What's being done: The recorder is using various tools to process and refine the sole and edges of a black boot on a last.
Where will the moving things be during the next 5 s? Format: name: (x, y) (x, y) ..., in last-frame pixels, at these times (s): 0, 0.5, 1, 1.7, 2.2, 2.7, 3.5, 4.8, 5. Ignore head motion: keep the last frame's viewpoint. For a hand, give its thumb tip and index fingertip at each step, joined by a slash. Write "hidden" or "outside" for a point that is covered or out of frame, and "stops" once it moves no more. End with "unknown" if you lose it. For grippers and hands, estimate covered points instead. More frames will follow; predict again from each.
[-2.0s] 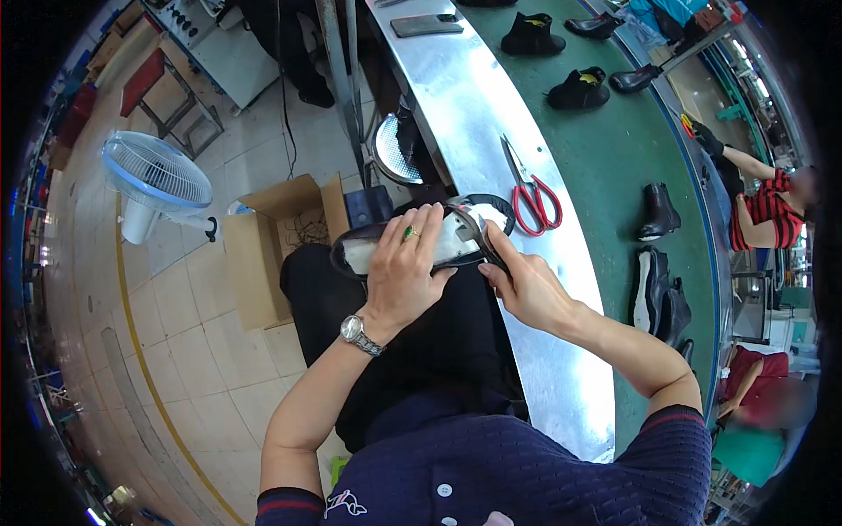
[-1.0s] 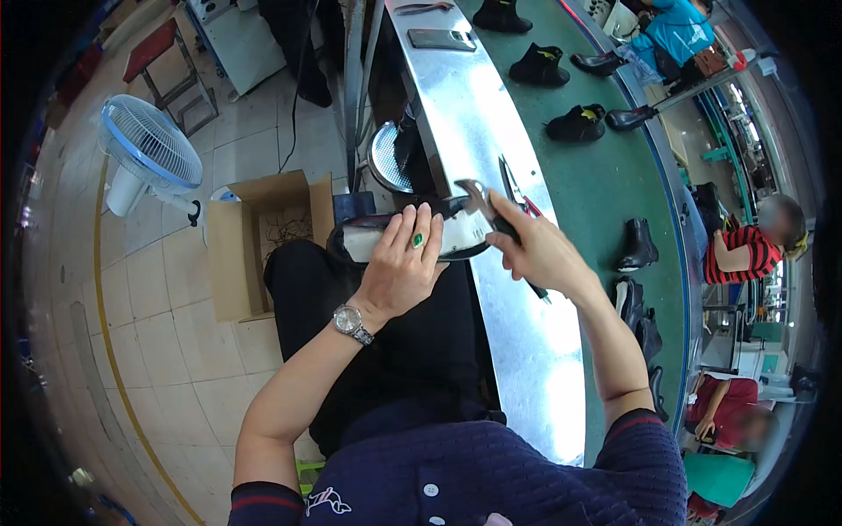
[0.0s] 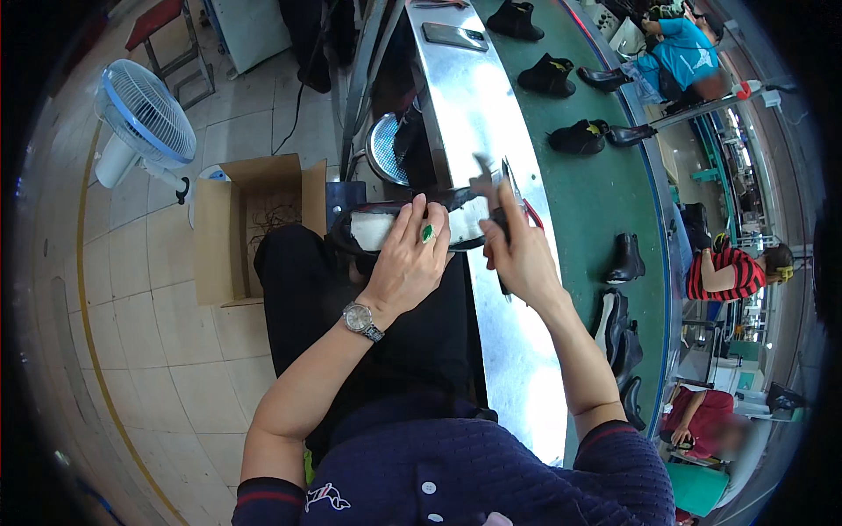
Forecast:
black boot on a last with white insole: (416, 224) (408, 224) (410, 220) (409, 210) (406, 209) (379, 270) (356, 282) stops
green-handled lasting pliers: (497, 210) (467, 205) (462, 188) (424, 207) (402, 192) (458, 264) (367, 302) (342, 214) (360, 237)
left hand: (446, 251)/(440, 213) (442, 243)/(436, 214) (400, 245)/(407, 199) (398, 245)/(391, 195) (372, 249)/(370, 196) (374, 303)/(317, 225) (336, 313)/(327, 320) (350, 272)/(343, 235) (347, 268)/(340, 234)
right hand: (481, 233)/(490, 184) (469, 239)/(469, 182) (459, 229)/(463, 163) (436, 233)/(438, 168) (409, 234)/(413, 170) (454, 281)/(452, 232) (402, 329)/(352, 284) (364, 239)/(295, 196) (390, 251)/(335, 214)

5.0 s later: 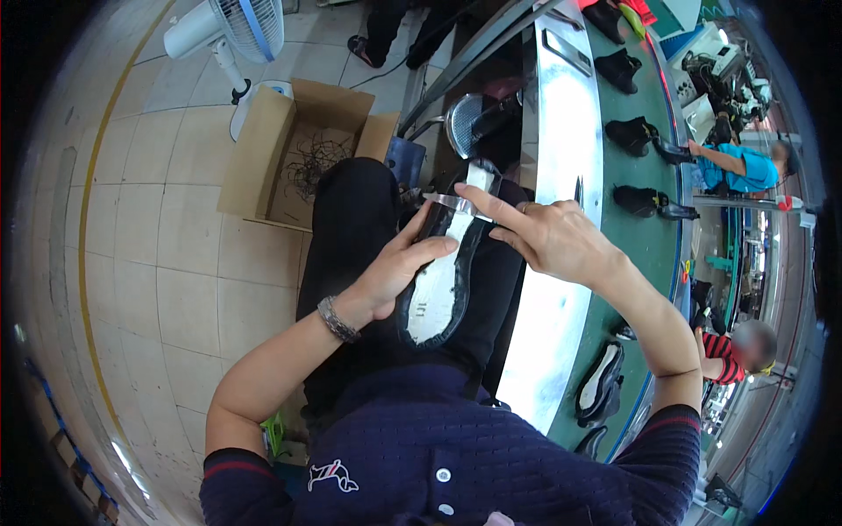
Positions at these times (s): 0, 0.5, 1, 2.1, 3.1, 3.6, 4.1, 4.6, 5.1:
black boot on a last with white insole: (446, 255) (453, 251) (453, 253) (455, 246) (455, 241) (451, 242) (439, 242) (412, 245) (419, 215)
green-handled lasting pliers: (479, 214) (476, 236) (480, 284) (465, 271) (442, 294) (444, 301) (452, 301) (483, 255) (557, 280)
left hand: (453, 238)/(438, 198) (461, 259)/(435, 200) (414, 247)/(430, 220) (444, 274)/(427, 216) (442, 315)/(425, 210) (442, 324)/(427, 217) (433, 329)/(417, 217) (434, 284)/(421, 210) (458, 309)/(448, 174)
right hand: (498, 238)/(466, 184) (490, 265)/(465, 204) (521, 300)/(466, 262) (485, 282)/(457, 221) (477, 303)/(435, 256) (477, 318)/(435, 270) (468, 307)/(441, 251) (482, 279)/(471, 224) (534, 295)/(558, 271)

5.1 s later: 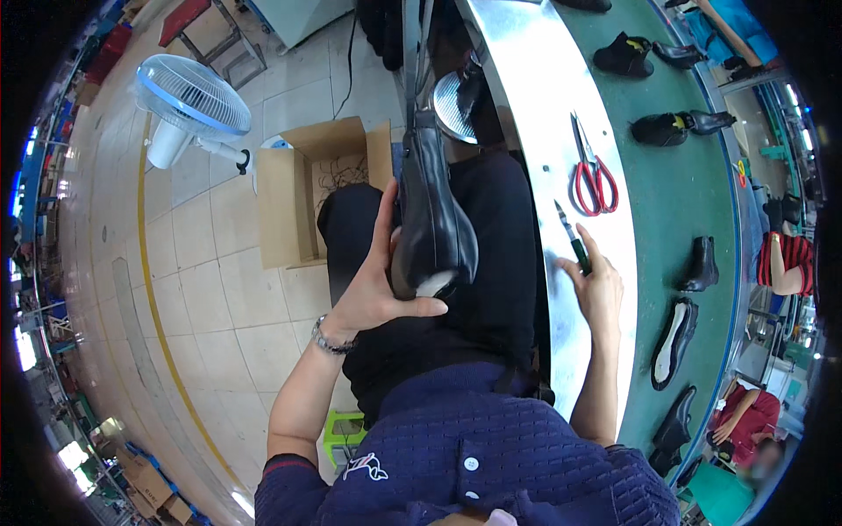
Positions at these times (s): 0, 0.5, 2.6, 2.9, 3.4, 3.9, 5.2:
black boot on a last with white insole: (432, 217) (432, 248) (673, 227) stops
black boot on a last with white insole: hidden hidden (469, 242) (410, 231) (407, 251) (436, 243) (440, 243)
green-handled lasting pliers: (574, 241) (572, 240) (572, 240) (567, 233) (536, 252) (476, 204) (465, 149)
black binding thread: hidden hidden hidden hidden (399, 219) (437, 208) (433, 213)
left hand: (445, 310)/(392, 183) (442, 324)/(399, 206) (462, 308)/(445, 210) (428, 313)/(383, 213) (416, 233)/(407, 218) (419, 180)/(414, 149) (420, 170)/(418, 152)
right hand: (559, 263)/(580, 228) (491, 304)/(500, 245) (534, 170)/(521, 169) (564, 249)/(581, 227) (532, 266)/(525, 247) (483, 219)/(474, 185) (479, 190)/(451, 121)

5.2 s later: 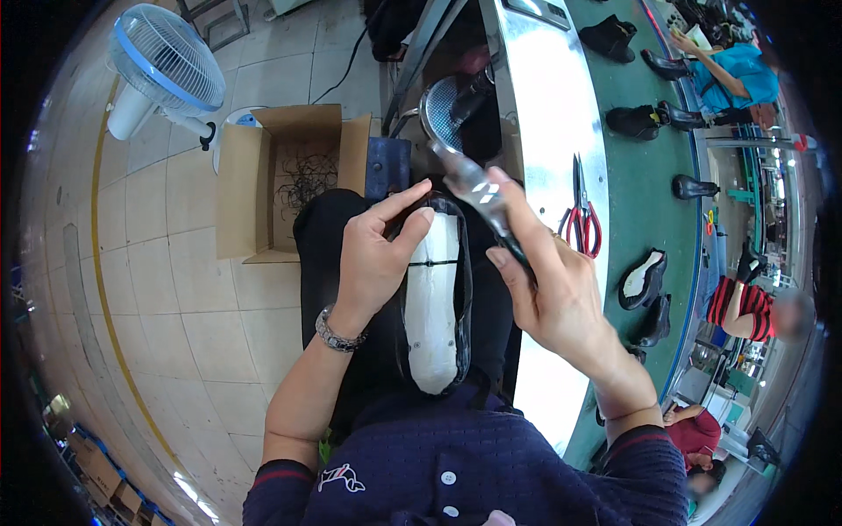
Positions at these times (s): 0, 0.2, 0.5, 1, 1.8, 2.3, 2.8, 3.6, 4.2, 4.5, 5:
black boot on a last with white insole: (433, 292) (431, 293) (427, 293) (431, 292) (432, 292) (435, 297) (452, 296) (458, 261) hidden hidden hidden
green-handled lasting pliers: (495, 217) (469, 221) (469, 230) (544, 192) (544, 192) (544, 192) (544, 192) (541, 184) hidden hidden hidden
red-handled scissors: (580, 210) (580, 210) (580, 210) (583, 206) (499, 344) (500, 330) (575, 301) hidden hidden hidden hidden
black binding thread: (433, 263) (429, 262) (427, 260) (439, 252) (434, 250) (421, 263) (359, 272) hidden hidden hidden hidden
left hand: (428, 214)/(425, 188) (424, 213)/(424, 184) (419, 223)/(422, 185) (424, 261)/(422, 243) (405, 253)/(406, 248) (405, 259)/(407, 252) (276, 331)/(260, 304) (487, 281)/(493, 238) (548, 173)/(530, 157) (544, 180)/(520, 155) (506, 132)/(481, 116)
right hand: (493, 257)/(486, 181) (488, 254)/(475, 183) (481, 256)/(477, 189) (556, 208)/(569, 191) (538, 397)/(481, 381) (489, 372)/(493, 372) (569, 318)/(583, 310) (540, 189)/(561, 174) (468, 163)/(469, 115) (474, 180)/(467, 127) (504, 213)/(491, 160)

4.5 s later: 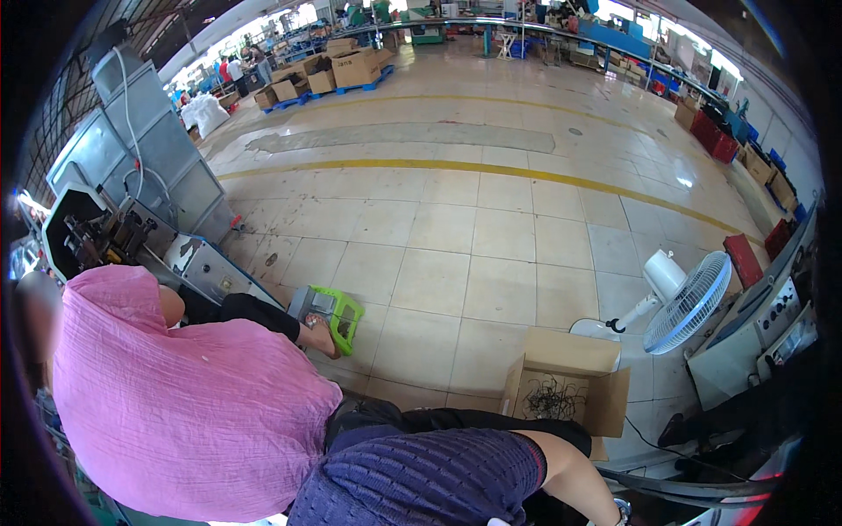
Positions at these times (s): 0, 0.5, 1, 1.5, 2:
right hand: outside/(622, 525) outside outside outside outside

